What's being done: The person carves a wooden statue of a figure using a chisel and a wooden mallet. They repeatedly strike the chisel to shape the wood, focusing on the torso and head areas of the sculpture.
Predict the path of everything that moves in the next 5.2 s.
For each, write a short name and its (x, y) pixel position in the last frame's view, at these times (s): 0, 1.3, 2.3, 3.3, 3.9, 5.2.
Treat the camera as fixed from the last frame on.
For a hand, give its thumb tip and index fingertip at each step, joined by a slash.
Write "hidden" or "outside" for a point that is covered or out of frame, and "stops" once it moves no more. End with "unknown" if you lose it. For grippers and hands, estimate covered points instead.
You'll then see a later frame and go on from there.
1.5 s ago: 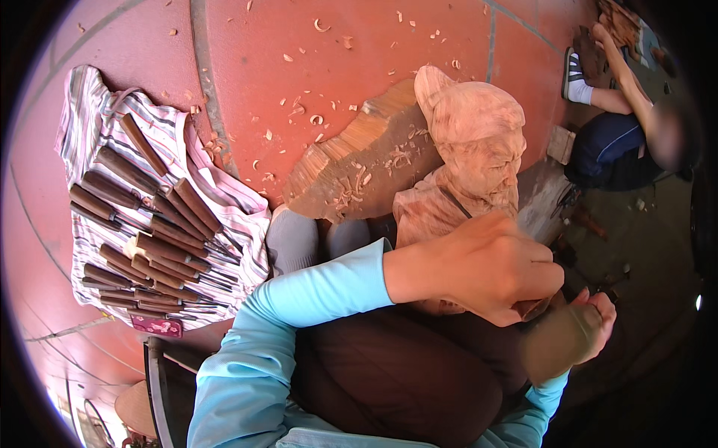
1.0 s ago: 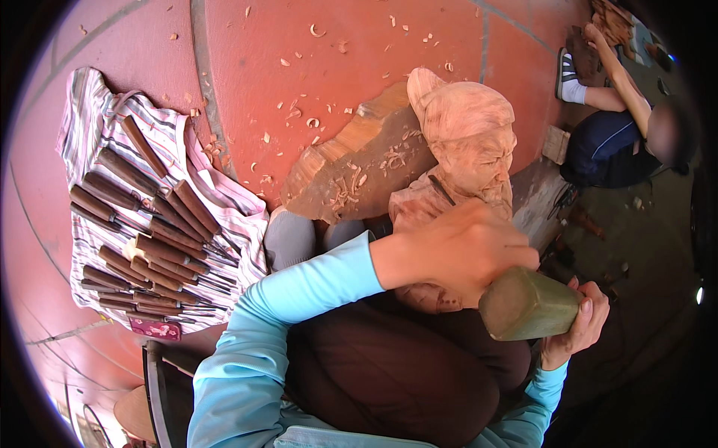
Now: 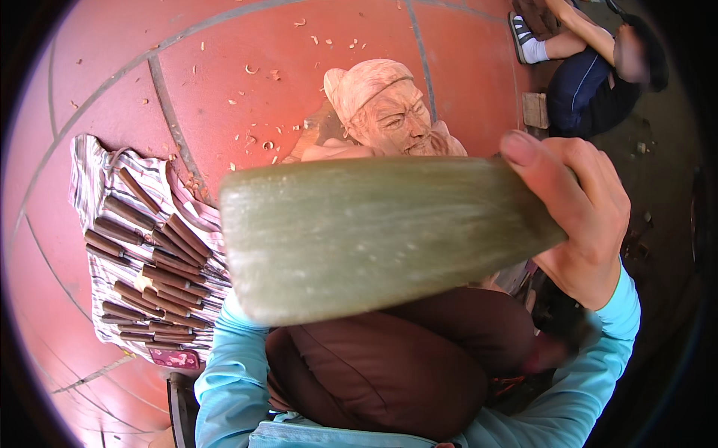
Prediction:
green wooden mallet: (409, 233) (475, 308) (489, 325) (478, 357) (476, 341) (477, 358)
thin chisel with dark brown handle: hidden (358, 224) (375, 227) (371, 234) (386, 243) (338, 197)
left hand: (375, 174)/(364, 172) (364, 229)/(321, 230) (388, 234)/(357, 239) (381, 239)/(354, 237) (399, 233)/(379, 235) (324, 192)/(313, 180)
right hand: (529, 202)/(491, 148) (514, 302)/(502, 282) (437, 320)/(406, 342) (451, 349)/(438, 377) (444, 331)/(423, 364) (481, 333)/(477, 359)

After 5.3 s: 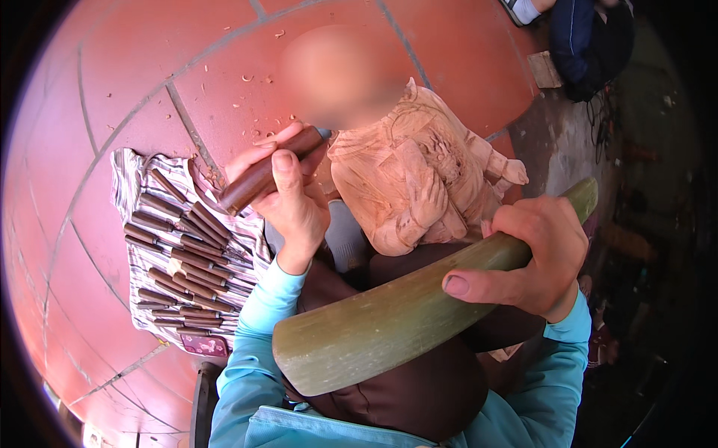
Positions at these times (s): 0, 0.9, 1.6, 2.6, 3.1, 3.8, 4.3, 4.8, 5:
green wooden mallet: (447, 293) (464, 289) (565, 167) (574, 169) (574, 166) (579, 165) stops
thin chisel with dark brown handle: (287, 160) (285, 172) (216, 334) (217, 326) (215, 326) hidden hidden hidden hidden
left hand: (269, 153)/(256, 140) (288, 183)/(265, 174) (220, 324)/(209, 327) (237, 317)/(233, 326) (231, 324)/(231, 328) (234, 292)/(205, 286) (218, 265)/(188, 256) (213, 242)/(183, 230) (215, 251)/(183, 240)
right hand: (456, 275)/(462, 259) (509, 236)/(523, 206) (534, 206)/(538, 198) (541, 203)/(543, 198) stops

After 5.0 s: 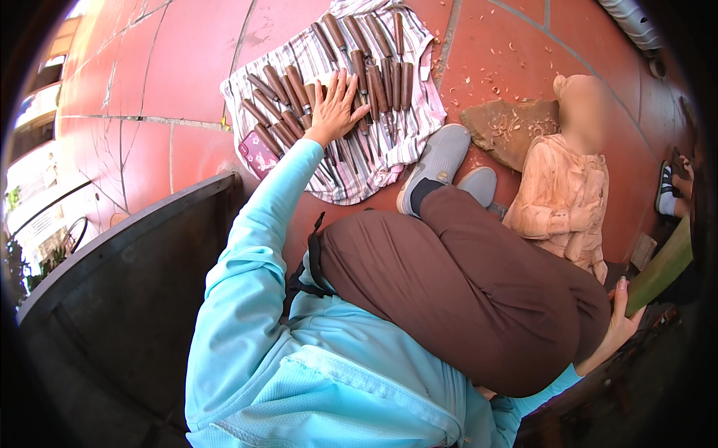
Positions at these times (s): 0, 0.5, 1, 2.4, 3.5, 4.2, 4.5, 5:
green wooden mallet: (657, 272) (656, 273) (643, 257) (659, 269) (677, 268) (663, 257) (662, 257) (673, 282)
chisel with thick brown handle: hidden hidden (335, 131) (630, 194) (628, 186) (624, 183) stops
left hand: (369, 106)/(355, 73) (354, 114)/(335, 87) (345, 143)/(339, 141) (657, 241)/(668, 216) (669, 199)/(668, 171) (665, 196)/(662, 175) stops
right hand: (626, 279)/(624, 283) (625, 280)/(627, 281) (616, 274)/(636, 262) (642, 264)/(650, 263) (658, 264)/(666, 263) (651, 266)/(665, 257) (649, 269)/(664, 260) (657, 268)/(670, 264)

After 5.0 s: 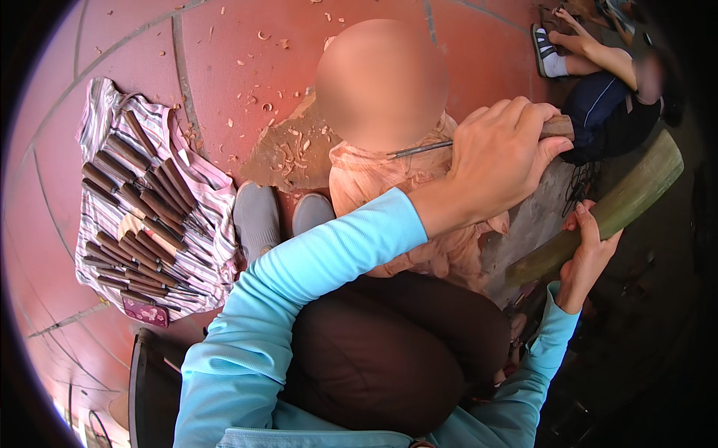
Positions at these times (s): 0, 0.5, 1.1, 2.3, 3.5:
green wooden mallet: (606, 215) (593, 188) (583, 186) (617, 227) (578, 184)
chisel with thick brown handle: (482, 139) (476, 146) (472, 145) (457, 155) (454, 150)
left hand: (563, 146)/(549, 113) (561, 155)/(547, 122) (554, 157)/(539, 123) (537, 180)/(530, 138) (528, 150)/(508, 141)
right hand: (574, 207)/(595, 189) (565, 211)/(587, 192) (559, 212)/(584, 191) (568, 219)/(594, 210) (568, 207)/(592, 185)

